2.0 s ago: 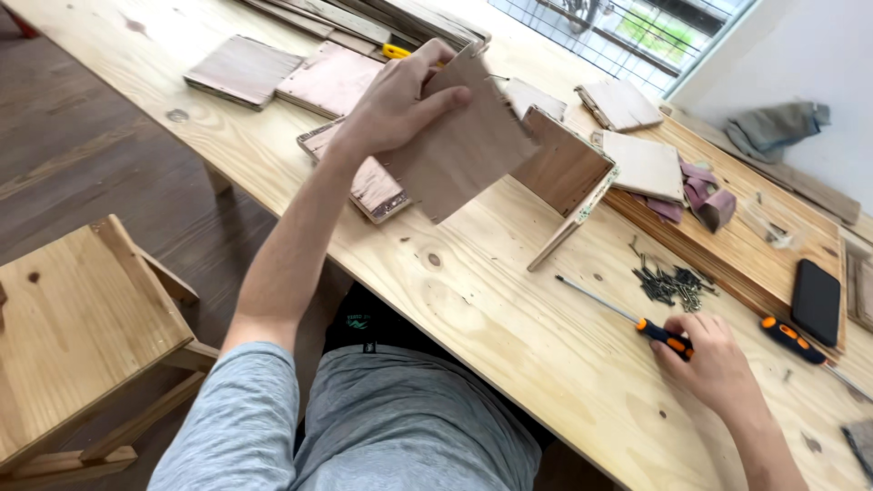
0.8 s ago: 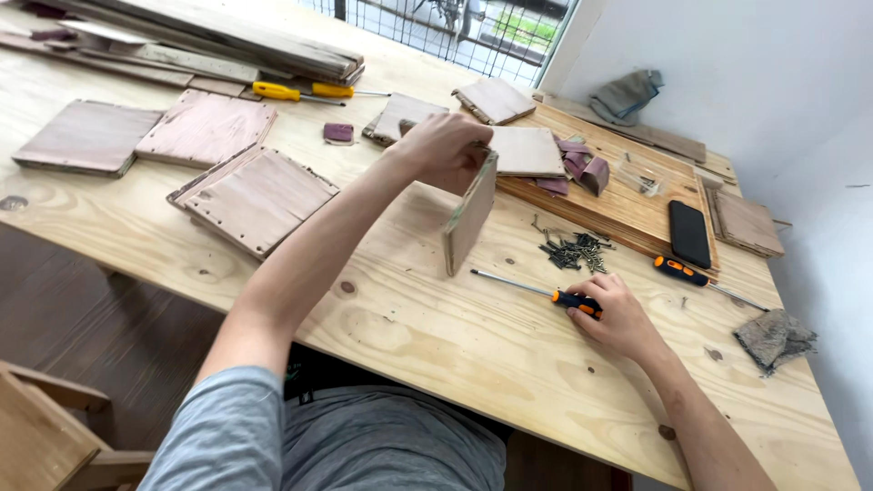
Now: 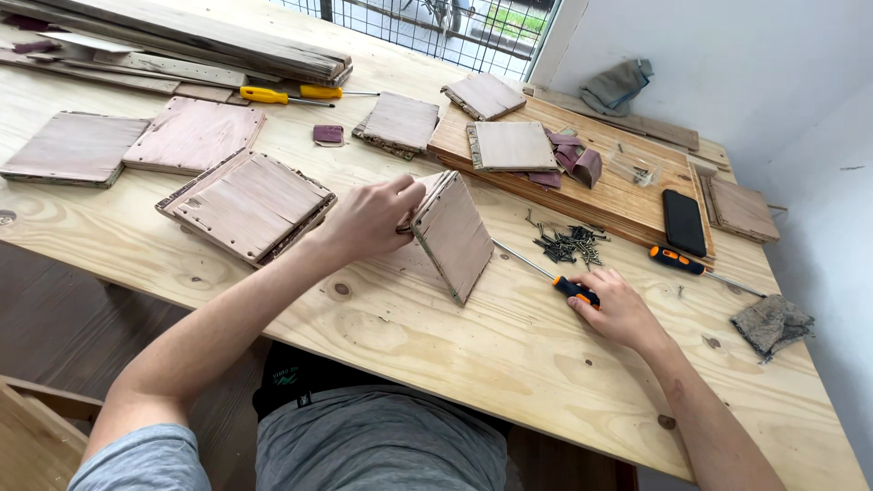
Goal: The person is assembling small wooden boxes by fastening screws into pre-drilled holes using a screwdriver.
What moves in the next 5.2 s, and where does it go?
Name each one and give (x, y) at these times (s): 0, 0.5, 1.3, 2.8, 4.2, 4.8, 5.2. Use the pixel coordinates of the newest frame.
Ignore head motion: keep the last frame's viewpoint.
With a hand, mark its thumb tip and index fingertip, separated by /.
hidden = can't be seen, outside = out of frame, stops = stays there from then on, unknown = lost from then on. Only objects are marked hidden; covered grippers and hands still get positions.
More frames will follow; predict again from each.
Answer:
L-shaped plywood box corner: (442, 232) (430, 235) (424, 205) (408, 211) stops
black and orange screwdriver: (557, 281) (559, 282) (578, 260) (555, 277) (556, 260) stops
left hand: (406, 236)/(410, 208) (471, 193)/(448, 182) (469, 200)/(450, 194) (461, 231)/(453, 208) stops
right hand: (572, 301)/(568, 282) (572, 302)/(569, 283) (592, 277)/(594, 260) (583, 287)/(569, 277) (604, 272)/(599, 257) (610, 269)/(608, 246) (605, 273)/(609, 248)

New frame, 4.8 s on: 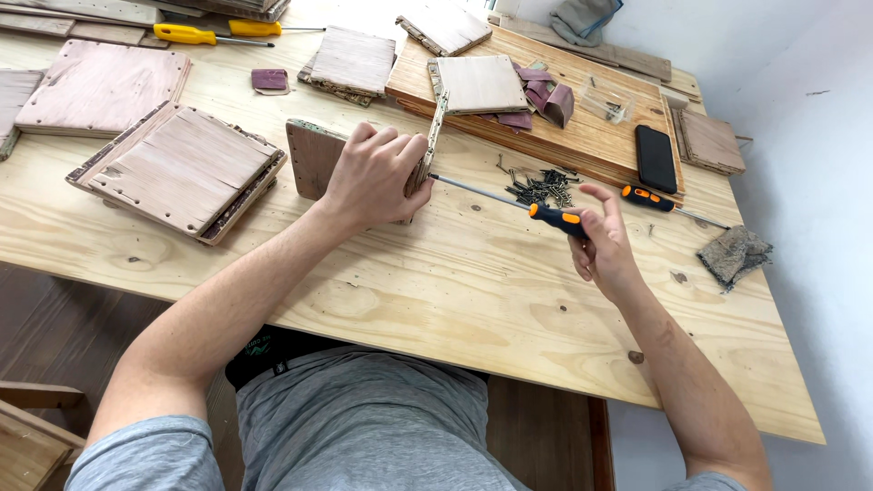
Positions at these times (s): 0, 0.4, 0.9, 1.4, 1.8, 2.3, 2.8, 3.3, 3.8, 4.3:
right hand: (588, 212)/(585, 188) (582, 216)/(586, 190) (592, 210)/(586, 194) (582, 222)/(585, 191) (585, 213)/(576, 204) (569, 230)/(590, 195) (584, 214)/(586, 199) (581, 218)/(587, 194) (578, 227)/(591, 193) (569, 226)/(574, 203)

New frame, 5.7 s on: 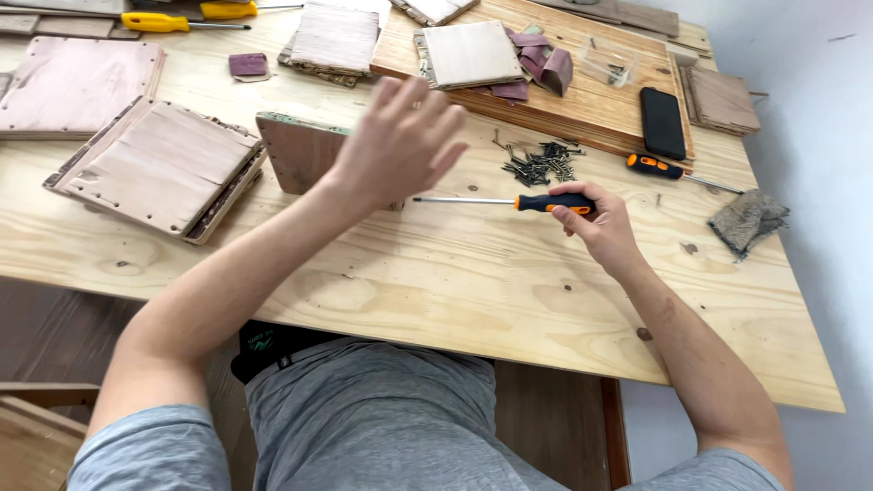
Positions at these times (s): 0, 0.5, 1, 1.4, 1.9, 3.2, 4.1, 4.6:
left hand: (470, 143)/(458, 112) (417, 161)/(378, 148) (415, 155)/(376, 141) (411, 148)/(369, 138) (411, 140)/(366, 130) (406, 134)/(363, 123) stops

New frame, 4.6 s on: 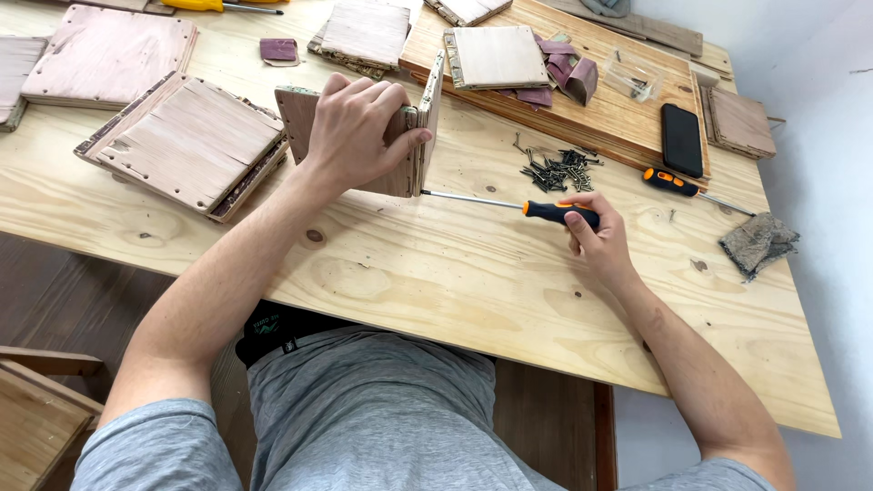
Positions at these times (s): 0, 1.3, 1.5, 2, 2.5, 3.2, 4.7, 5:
right hand: (569, 212)/(564, 206) (562, 227)/(565, 201) (561, 223)/(550, 228) (562, 219)/(551, 215) (562, 213)/(566, 200) (566, 207)/(566, 195) (579, 210)/(575, 192) (570, 211)/(564, 200)

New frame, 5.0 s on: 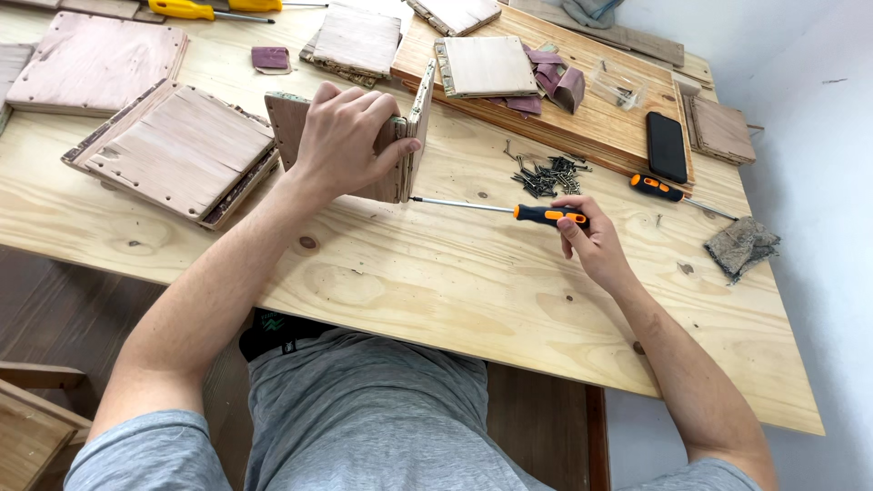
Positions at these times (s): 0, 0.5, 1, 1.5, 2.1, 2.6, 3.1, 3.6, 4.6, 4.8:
right hand: (561, 217)/(555, 207) (571, 208)/(558, 199) (560, 214)/(556, 201) (560, 221)/(572, 192) (556, 219)/(555, 197) (556, 219)/(567, 192) (563, 213)/(570, 188) (562, 210)/(551, 207) (559, 215)/(558, 199) (555, 227)/(567, 191)

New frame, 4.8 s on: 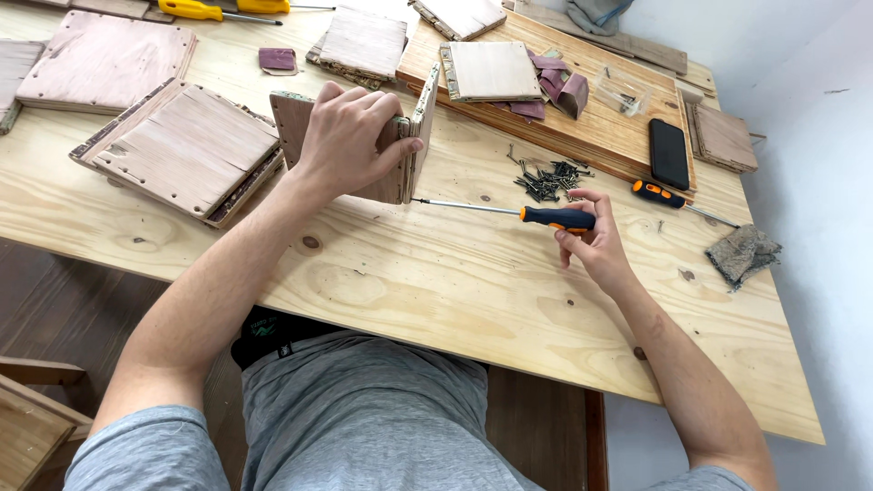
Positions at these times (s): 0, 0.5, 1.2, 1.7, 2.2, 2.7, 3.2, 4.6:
black and orange screwdriver: (522, 213) (520, 221) (524, 213) (525, 215) (524, 216) (530, 217) (546, 222) (526, 218)
left hand: (425, 142)/(384, 126) (426, 141)/(386, 125) (425, 141)/(384, 125) (426, 141)/(384, 126) (425, 143)/(386, 126) (425, 153)/(389, 134) (418, 207)/(433, 197) (433, 151)/(422, 118)
right hand: (558, 231)/(571, 195) (559, 221)/(560, 205) (564, 236)/(568, 200) (563, 230)/(574, 198) (566, 215)/(562, 208) (575, 217)/(574, 204) (589, 216)/(587, 206) (562, 234)/(550, 213)

